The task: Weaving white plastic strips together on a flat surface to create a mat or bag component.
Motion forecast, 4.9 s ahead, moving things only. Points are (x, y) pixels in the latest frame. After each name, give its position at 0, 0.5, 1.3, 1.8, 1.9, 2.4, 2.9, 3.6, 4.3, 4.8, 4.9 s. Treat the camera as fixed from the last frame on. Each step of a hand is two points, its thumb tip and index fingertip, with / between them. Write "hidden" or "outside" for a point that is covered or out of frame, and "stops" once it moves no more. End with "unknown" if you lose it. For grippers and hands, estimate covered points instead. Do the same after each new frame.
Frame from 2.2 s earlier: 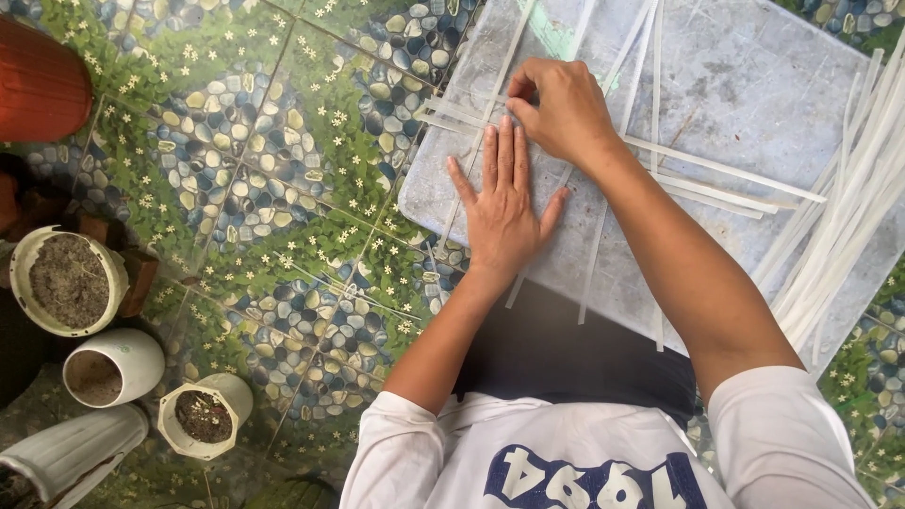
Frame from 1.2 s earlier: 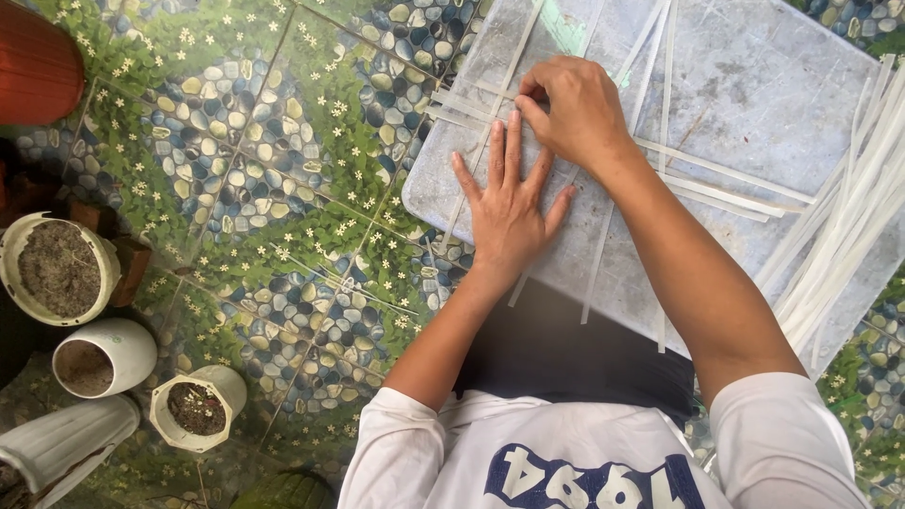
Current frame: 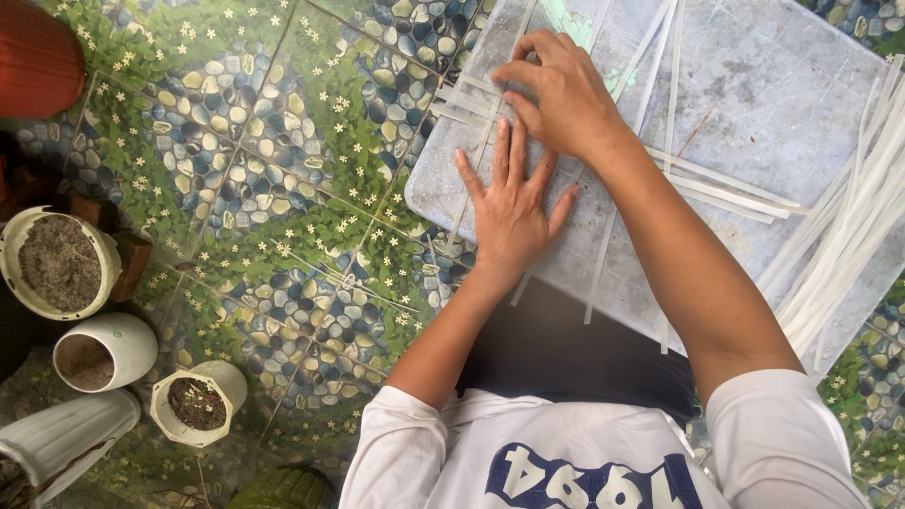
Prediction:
white plastic strip: (670, 127) (670, 127) (670, 127) (670, 127) (670, 127) (670, 127) (679, 165) (700, 166) (735, 174) stops
white plastic strip: (641, 116) (641, 116) (641, 116) (641, 116) (641, 116) (641, 116) (641, 116) (641, 116) (716, 148) (704, 147) (704, 147)
white plastic strip: (648, 150) (641, 148) (614, 140) (610, 138) (609, 138) (630, 149) stops
right hand: (512, 96)/(499, 80) (506, 94)/(497, 82) (596, 169)/(605, 116) (585, 178)/(596, 123) (585, 180)/(594, 120) (694, 182)/(692, 165) (670, 245)/(670, 165) (656, 243)/(685, 158) (617, 244)/(641, 140) (701, 195)/(716, 153) (719, 193)/(725, 168)

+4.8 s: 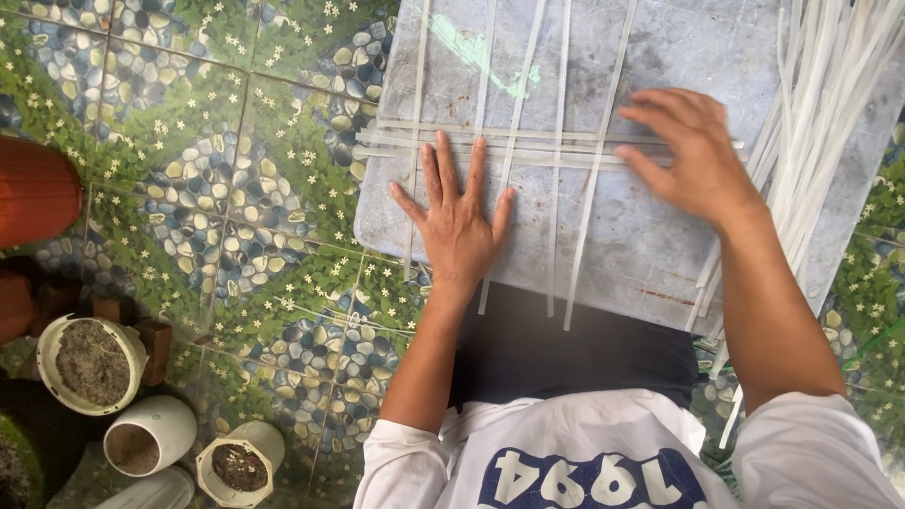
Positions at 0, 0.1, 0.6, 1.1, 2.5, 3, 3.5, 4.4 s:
left hand: (512, 188)/(479, 140) (509, 189)/(476, 140) (508, 188)/(475, 139) (509, 188)/(476, 140) (510, 188)/(475, 140) (512, 159)/(470, 116) (550, 170)/(529, 111) (549, 170)/(528, 113)
right hand: (621, 156)/(621, 113) (642, 148)/(638, 123) (632, 139)/(626, 130) (620, 138)/(619, 131) (551, 223)/(534, 128) (552, 228)/(533, 133) (550, 224)/(540, 131) (590, 225)/(598, 115)

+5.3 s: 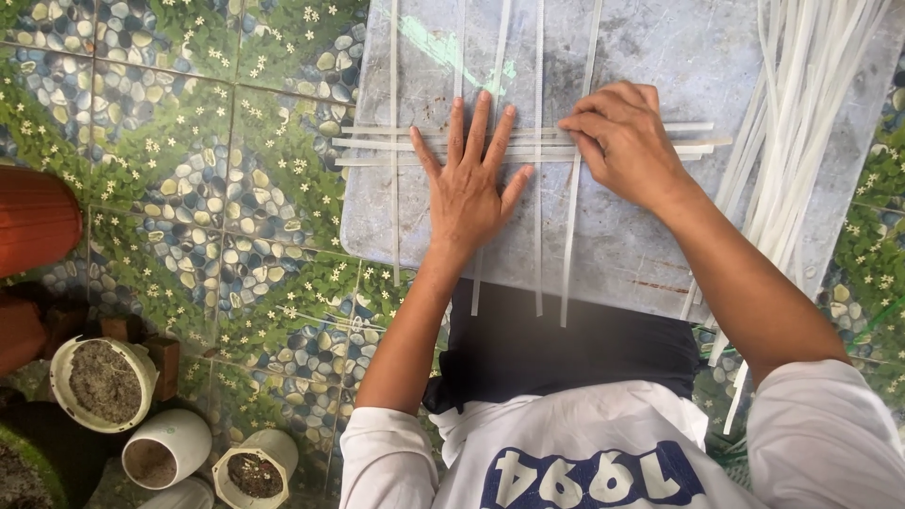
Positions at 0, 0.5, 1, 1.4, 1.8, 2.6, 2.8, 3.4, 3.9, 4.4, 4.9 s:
white plastic strip: (577, 158) (577, 158) (577, 158) (577, 158) (577, 158) (577, 158) (577, 158) (594, 123) (602, 119) (585, 95) (585, 95)
white plastic strip: (537, 130) (537, 130) (537, 130) (537, 130) (537, 130) (537, 130) (537, 130) (537, 130) (537, 130) (546, 116) (556, 115)
left hand: (534, 165)/(510, 108) (534, 167)/(510, 106) (531, 165)/(505, 104) (517, 165)/(476, 104) (515, 167)/(472, 107) (521, 186)/(482, 124) stops
right hand: (572, 134)/(563, 128) (569, 133)/(558, 130) (550, 150)/(542, 115) (534, 144)/(524, 129) (523, 163)/(518, 126) (519, 153)/(516, 134) (523, 152)/(521, 135) (577, 195)/(589, 109) (582, 195)/(595, 105) (537, 209)/(527, 106) (538, 209)/(541, 104)

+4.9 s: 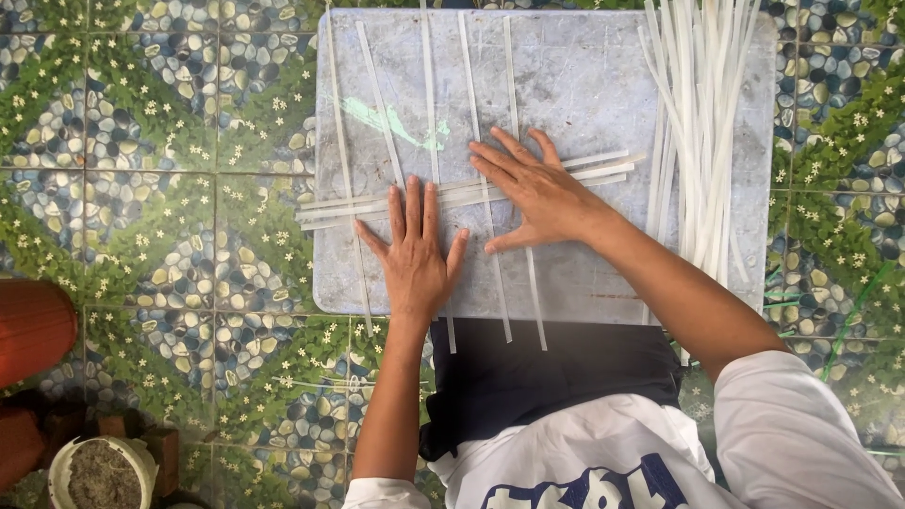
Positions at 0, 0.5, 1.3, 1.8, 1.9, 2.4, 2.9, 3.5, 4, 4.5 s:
white plastic strip: (482, 170) (480, 171) (433, 173) (433, 173) (433, 173) (433, 173) (433, 173) (433, 173) (433, 173) (454, 175)
white plastic strip: (434, 164) (434, 164) (434, 164) (434, 164) (434, 164) (434, 164) (429, 185) (426, 177) stops
white plastic strip: (396, 164) (396, 164) (388, 174) (388, 176) (388, 177) (378, 181) (379, 173) stops
left hand: (464, 230)/(430, 185) (464, 230)/(432, 183) (370, 248)/(323, 211) (347, 221)/(336, 183) stops
right hand: (487, 251)/(473, 159) (487, 250)/(473, 157) (419, 261)/(385, 172) (401, 266)/(386, 176) (402, 264)/(384, 170) (385, 264)/(373, 170) (442, 249)/(428, 150) (430, 248)/(420, 148) (430, 244)/(419, 141) (475, 249)/(462, 138)

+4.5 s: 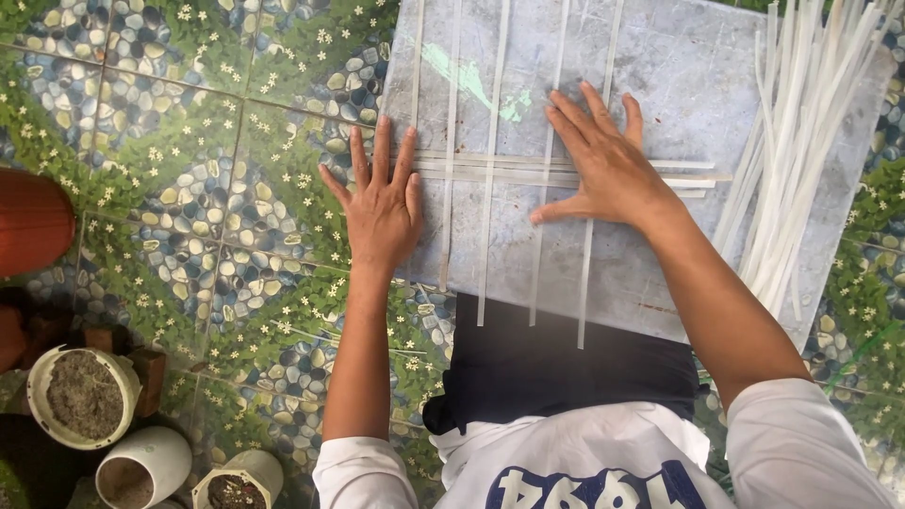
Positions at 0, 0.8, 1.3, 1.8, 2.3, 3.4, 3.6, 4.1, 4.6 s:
white plastic strip: (605, 96) (605, 96) (589, 149) (566, 149) (570, 153) (570, 138) stops
white plastic strip: (549, 144) (545, 119) stops
white plastic strip: hidden hidden hidden hidden hidden hidden hidden (774, 188) (828, 201)
left hand: (416, 173)/(412, 130) (413, 173)/(409, 129) (413, 175)/(407, 129) (412, 173)/(409, 128) (416, 171)/(411, 128) (433, 181)/(414, 124) (513, 202)/(487, 135) (592, 187)/(598, 130) (571, 169)/(547, 107)
right hand: (539, 228)/(551, 108) (567, 215)/(584, 95) (582, 229)/(597, 119) (566, 222)/(574, 115) (568, 228)/(577, 114) (731, 194)/(804, 108) (800, 206)/(856, 156) (769, 195)/(781, 190) (838, 205)/(847, 200)

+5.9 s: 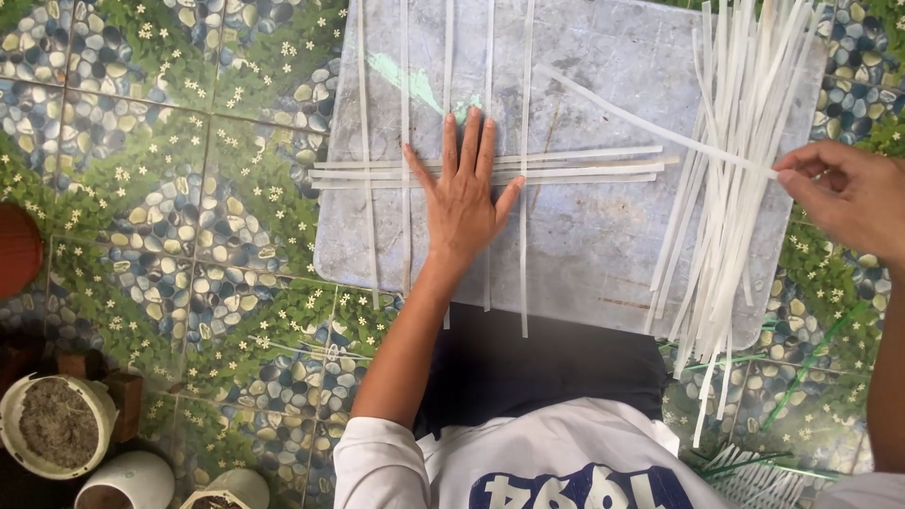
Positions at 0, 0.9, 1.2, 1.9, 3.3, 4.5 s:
white plastic strip: (665, 133) (588, 106) (505, 150) (625, 131) (678, 126) (753, 174)
left hand: (524, 176)/(488, 118) (517, 169)/(500, 121) (532, 159)/(504, 100) (543, 158)/(520, 98) (551, 165)/(532, 107) (551, 167)/(531, 109)
right hand: (792, 179)/(789, 167) (672, 200)/(690, 162) (541, 221)/(520, 135) (637, 125)/(623, 114) (680, 119)/(684, 102) (611, 92)/(602, 79)

